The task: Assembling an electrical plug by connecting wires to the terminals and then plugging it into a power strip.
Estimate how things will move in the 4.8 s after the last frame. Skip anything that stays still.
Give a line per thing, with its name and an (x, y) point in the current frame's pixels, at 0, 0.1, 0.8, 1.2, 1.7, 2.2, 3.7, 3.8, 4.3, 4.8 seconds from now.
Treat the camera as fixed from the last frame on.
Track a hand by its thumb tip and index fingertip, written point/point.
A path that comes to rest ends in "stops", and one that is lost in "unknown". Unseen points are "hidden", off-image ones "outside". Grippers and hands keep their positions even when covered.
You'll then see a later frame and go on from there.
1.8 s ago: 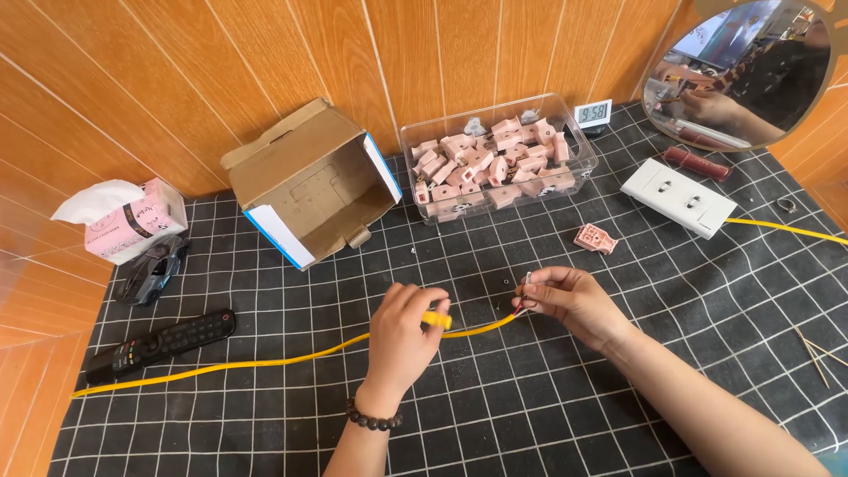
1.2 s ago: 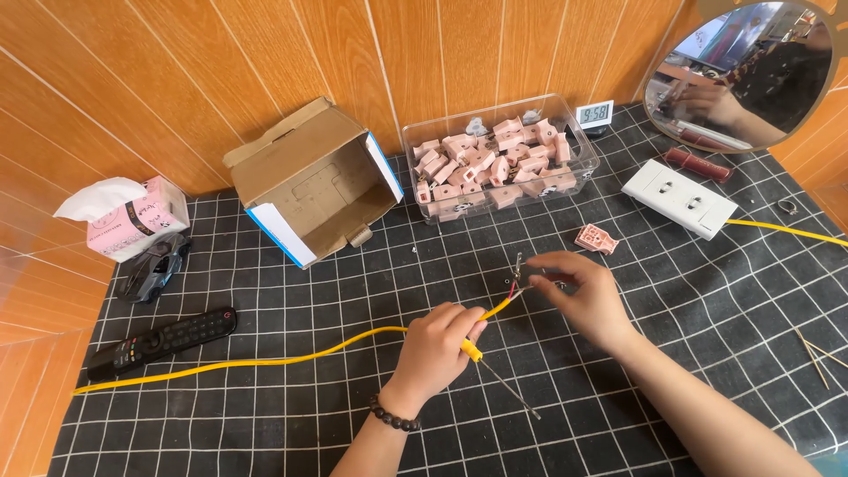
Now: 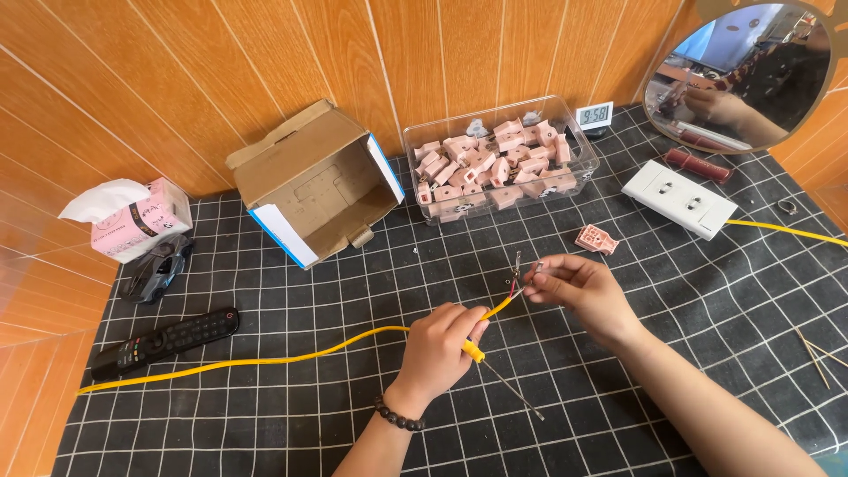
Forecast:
yellow-handled screwdriver: (477, 355) (478, 356) (473, 347) (462, 338) (468, 300) stops
left hand: (484, 325)/(485, 316) (484, 325)/(486, 316) (475, 315)/(478, 296) (464, 313)/(467, 289) (472, 312)/(466, 294) (460, 302)/(467, 288) (457, 304)/(468, 298) (463, 310)/(475, 298) (457, 311)/(470, 300) (452, 301)/(466, 295)

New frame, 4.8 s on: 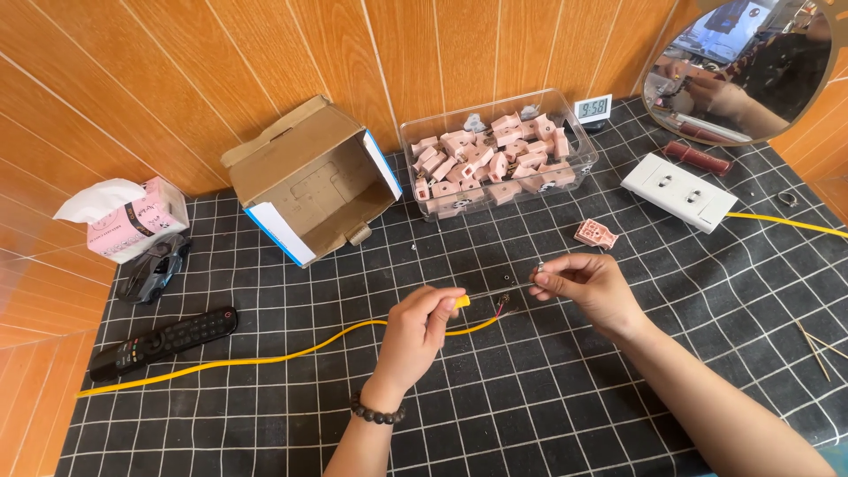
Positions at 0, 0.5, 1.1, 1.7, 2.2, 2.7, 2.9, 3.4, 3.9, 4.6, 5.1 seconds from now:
yellow-handled screwdriver: (462, 301) (465, 302) (466, 305) (465, 299) (464, 299) (422, 281) (424, 287) stops
left hand: (450, 298)/(464, 291) (451, 294)/(466, 294) (464, 302)/(469, 295) (465, 301)/(469, 287) (455, 292)/(462, 288) (425, 286)/(420, 272) (426, 295)/(422, 281) (486, 334)/(476, 319) (481, 319)/(481, 313) (490, 318)/(488, 314) (491, 320)/(489, 314)

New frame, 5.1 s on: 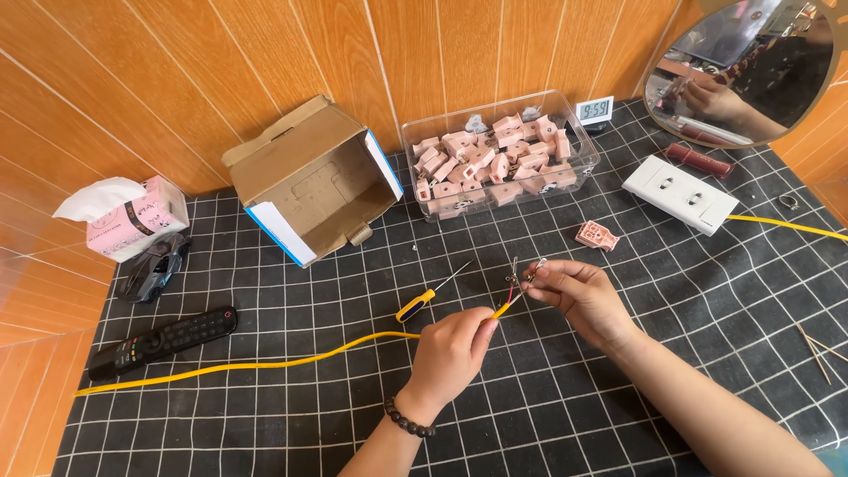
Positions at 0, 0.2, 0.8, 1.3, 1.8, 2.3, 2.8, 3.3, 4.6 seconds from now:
yellow-handled screwdriver: (425, 297) (425, 297) (425, 297) (425, 297) (425, 297) (430, 289) (437, 283) (448, 303) (454, 301)
metal plug prong: (538, 266) (538, 267) (530, 280) (530, 287) (523, 292) (520, 296) (534, 274) (528, 280) (527, 281)
left hand: (494, 324)/(491, 318) (495, 324)/(492, 319) (490, 321)/(491, 317) (491, 323)/(491, 318) (492, 325)/(491, 318) (425, 301)/(427, 279) (436, 289)/(435, 275) (446, 301)/(446, 299) (448, 312)/(463, 310)
right hand: (542, 275)/(534, 270) (541, 277)/(535, 271) (535, 288)/(526, 279) (533, 294)/(526, 284) (529, 296)/(516, 289) (524, 299)/(512, 288) (536, 278)/(523, 268) (529, 284)/(519, 275) (526, 288)/(520, 279)

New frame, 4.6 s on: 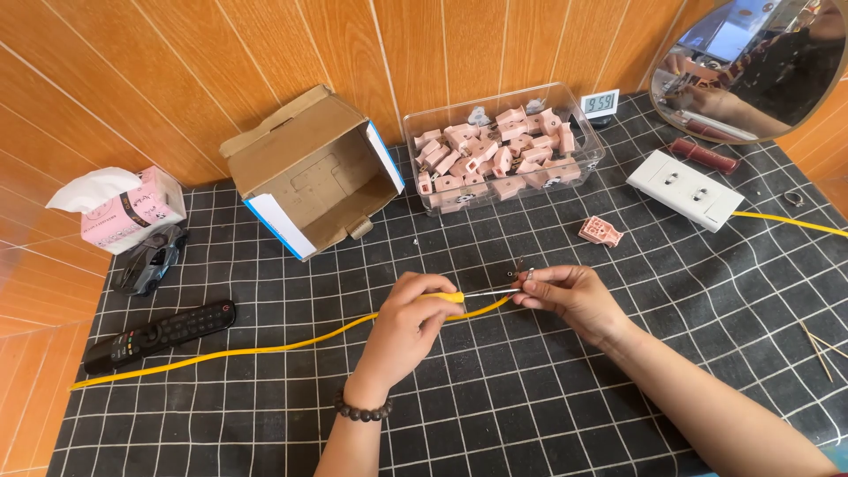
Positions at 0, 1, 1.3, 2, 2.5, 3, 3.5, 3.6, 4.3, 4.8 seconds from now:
yellow-handled screwdriver: (454, 297) (449, 291) (412, 281) stops
metal plug prong: (527, 277) (524, 275) (521, 277) (511, 270) (509, 264) (501, 253) stops
left hand: (448, 308)/(463, 306) (445, 297)/(454, 285) (412, 289)/(412, 273) (473, 310)/(469, 315) (471, 311)/(465, 318) (469, 305)/(469, 297) (471, 304)/(474, 291) (470, 303)/(473, 289) (473, 304)/(476, 292) (469, 302)/(470, 286)
right hand: (526, 284)/(521, 275) (523, 281)/(516, 272) (517, 285)/(511, 277) (370, 475)/(386, 460) (391, 465)/(371, 459) (388, 461)/(375, 455) (397, 450)/(403, 452) (395, 465)/(395, 463) (391, 454)/(402, 452) (414, 446)/(435, 449)

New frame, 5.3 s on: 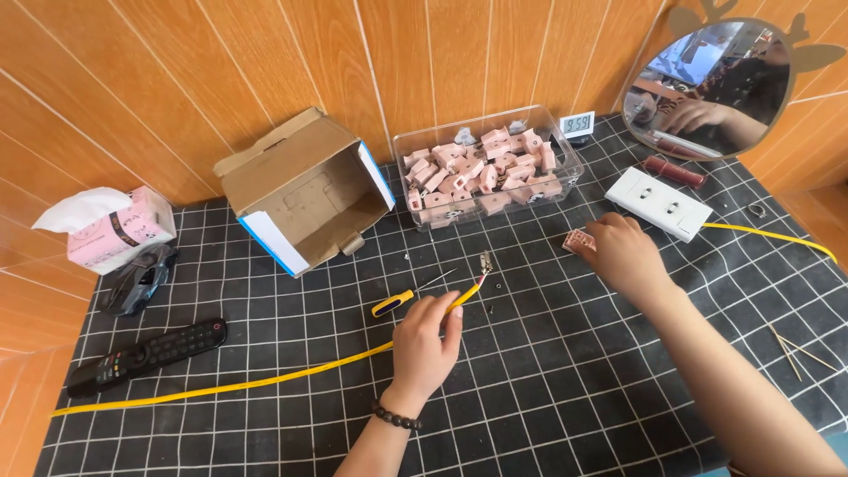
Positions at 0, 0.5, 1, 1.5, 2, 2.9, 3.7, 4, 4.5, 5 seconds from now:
yellow electrical cable: (297, 374) (300, 369) (308, 360) (309, 360) (309, 365) (309, 369) (310, 372) (313, 373) (314, 371) (313, 388)
metal plug prong: (489, 262) (494, 260) (501, 258) (507, 263) (507, 265) hidden (515, 274) (519, 272) (520, 272) (492, 298)
pink plug housing half: (579, 241) (574, 239) (501, 282) (504, 278) (501, 276) (503, 277) (504, 282) (504, 288) (505, 289) (487, 313)
left hand: (458, 311)/(458, 294) (463, 313)/(464, 302) (466, 314)/(477, 294) (471, 318)/(479, 302) (469, 318)/(478, 305) (469, 323)/(480, 309) (475, 327)/(482, 311) (475, 329)/(493, 308) (478, 333)/(495, 312) (471, 314)/(475, 295)
right hand: (570, 249)/(593, 243) (565, 245)/(572, 245) (491, 289)/(482, 288) (499, 286)/(483, 273) (500, 290)/(483, 264) (497, 287)/(482, 271) (505, 279)/(488, 288) (507, 274)/(484, 270) (508, 277)/(483, 277) (486, 309)/(471, 332)

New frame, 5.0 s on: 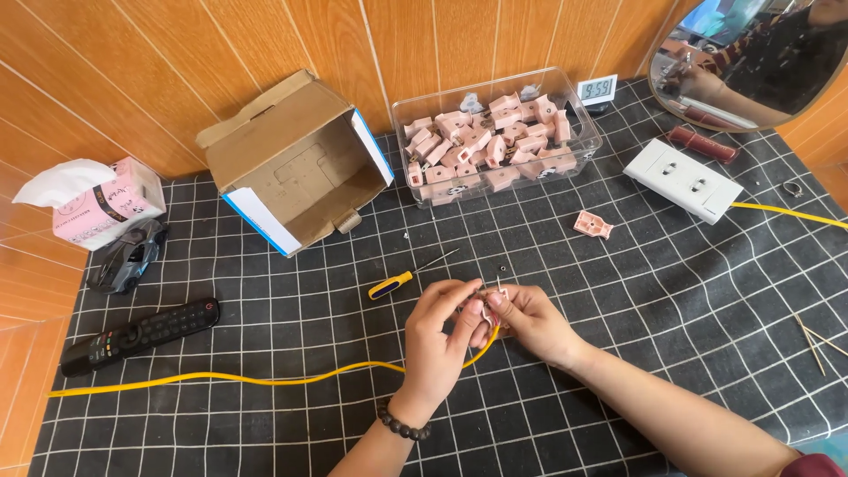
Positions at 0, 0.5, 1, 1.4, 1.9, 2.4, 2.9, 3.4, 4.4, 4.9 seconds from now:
yellow electrical cable: (307, 380) (304, 407) (303, 409) (303, 409) (301, 407) (303, 375) (303, 373) (284, 396) (304, 393) (300, 393)
metal plug prong: (500, 285) hidden hidden hidden hidden (521, 272) (536, 283) (523, 325) (510, 299) (508, 294)
pink plug housing half: (493, 306) (490, 316) (489, 319) (488, 320) (489, 319) (508, 285) (522, 295) (513, 337) (502, 314) (501, 312)
pink plug cover half: (592, 225) (592, 225) (592, 225) (592, 225) (592, 225) (592, 225) (592, 225) (605, 228) (453, 286) (451, 298)
left hand: (476, 305)/(481, 283) (477, 305)/(484, 289) (478, 307)/(484, 295) (477, 308)/(483, 296) (477, 309)/(482, 295) (490, 319)/(492, 323) (469, 313)/(479, 267) (584, 268)/(617, 239) (443, 293)/(447, 278) (454, 320)/(457, 292)
right hand: (492, 297)/(476, 320) (481, 310)/(471, 337) (479, 319)/(472, 338) (478, 322)/(467, 337) (478, 323)/(467, 335) (505, 281)/(484, 274) (516, 292)/(494, 286) (505, 341)/(481, 334) (496, 312)/(475, 310) (494, 308)/(473, 311)

